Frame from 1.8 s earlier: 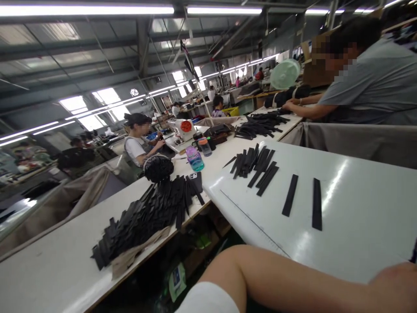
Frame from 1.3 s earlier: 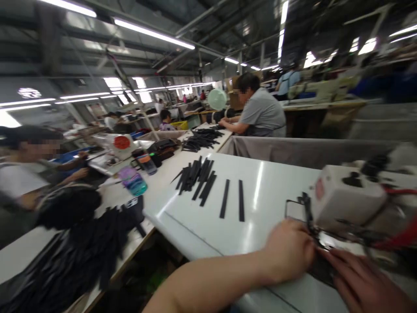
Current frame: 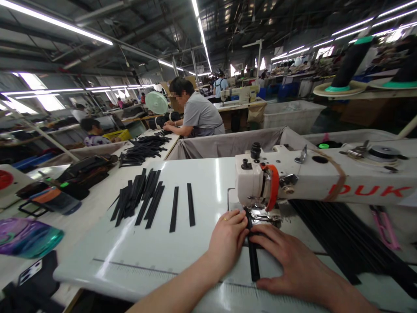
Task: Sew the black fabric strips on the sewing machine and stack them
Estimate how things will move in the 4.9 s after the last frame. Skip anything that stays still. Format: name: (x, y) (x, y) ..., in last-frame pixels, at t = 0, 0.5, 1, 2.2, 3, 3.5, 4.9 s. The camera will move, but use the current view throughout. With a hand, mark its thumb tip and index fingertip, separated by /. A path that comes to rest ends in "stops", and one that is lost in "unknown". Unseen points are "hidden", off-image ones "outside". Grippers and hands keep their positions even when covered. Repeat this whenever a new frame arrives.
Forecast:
black fabric strip: (252, 250) (252, 249) (252, 229) (248, 216) (217, 207) (199, 201) (199, 201)
black fabric strip: hidden hidden hidden hidden hidden (279, 244) (256, 261)
left hand: (248, 229)/(252, 225) (247, 227)/(253, 223) (247, 224)/(253, 221) (248, 223)/(253, 217) (243, 215)/(247, 212) (233, 228)/(237, 220) (247, 221)/(253, 226)
right hand: (260, 283)/(249, 241) (263, 278)/(248, 241) (265, 256)/(257, 250) (259, 238)/(249, 222) (294, 220)/(288, 212) (286, 246)/(274, 233) (265, 240)/(246, 230)

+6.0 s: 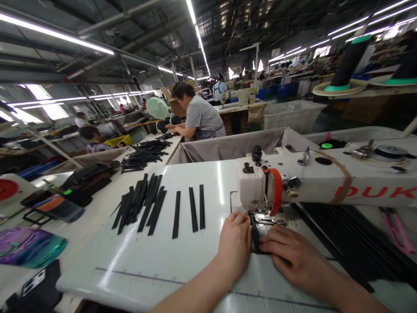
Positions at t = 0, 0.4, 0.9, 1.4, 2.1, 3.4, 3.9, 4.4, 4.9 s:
black fabric strip: (255, 233) (253, 221) (253, 219) (250, 218) (256, 257) (261, 253) (256, 233) (255, 222) (254, 220)
left hand: (250, 224)/(257, 227) (251, 226)/(257, 228) (251, 227)/(258, 229) (241, 204)/(245, 204) (251, 239)/(257, 229) (252, 230)/(257, 221) (252, 229)/(260, 224) (254, 229)/(263, 222) (252, 230)/(260, 221)
right hand: (273, 249)/(259, 252) (270, 238)/(254, 229) (270, 238)/(255, 230) (273, 239)/(256, 232) (267, 295)/(251, 246) (277, 281)/(255, 240) (274, 258)/(261, 248) (268, 242)/(256, 228) (269, 242)/(255, 230)

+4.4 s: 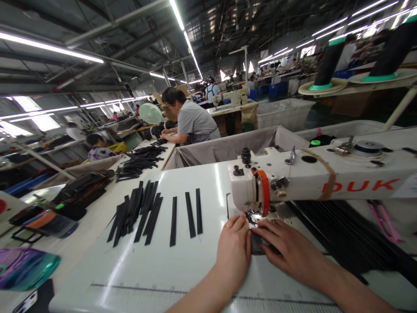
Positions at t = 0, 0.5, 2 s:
right hand: (265, 242)/(252, 229) (265, 242)/(252, 231) (270, 235)/(267, 242)

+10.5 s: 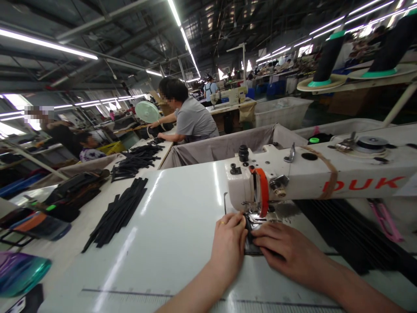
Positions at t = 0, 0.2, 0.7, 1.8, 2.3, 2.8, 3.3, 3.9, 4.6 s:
black fabric strip: (250, 230) (248, 223) (246, 219) (247, 219) (247, 217) (237, 217) (254, 271) (257, 270) (252, 246)
left hand: (245, 229)/(252, 228) (246, 229)/(252, 228) (246, 229)/(251, 225) (247, 226)/(250, 227) (243, 224)/(250, 225) (235, 220)/(235, 225) (246, 239)/(252, 228) (247, 237)/(253, 229) (247, 232)/(252, 224)
right hand: (264, 244)/(252, 245) (261, 236)/(249, 234) (261, 234)/(246, 227) (263, 235)/(250, 227) (264, 235)/(250, 228) (259, 247)/(245, 234) (260, 260)/(251, 239) (264, 257)/(251, 236) (270, 269)/(262, 269)

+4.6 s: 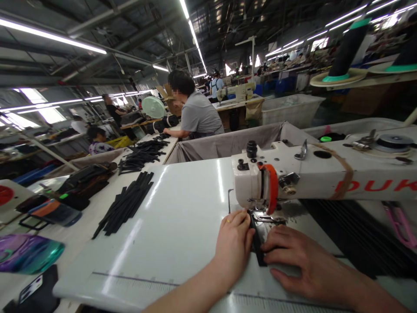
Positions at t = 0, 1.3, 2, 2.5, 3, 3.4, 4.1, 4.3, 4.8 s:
black fabric strip: (256, 243) (250, 220) (251, 220) (216, 204) (194, 212) stops
black fabric strip: hidden hidden hidden (311, 204) (269, 271) (259, 262) (261, 256) (261, 256) (260, 252)
left hand: (251, 229)/(257, 221) (251, 229)/(254, 231) (251, 230)/(253, 228) (229, 227)/(226, 206) (268, 236)/(262, 235) (248, 226)/(255, 229) (250, 223)/(256, 228) stops
right hand: (274, 267)/(266, 266) (266, 239)/(255, 230) (269, 235)/(260, 231) (315, 207)/(311, 205) unknown

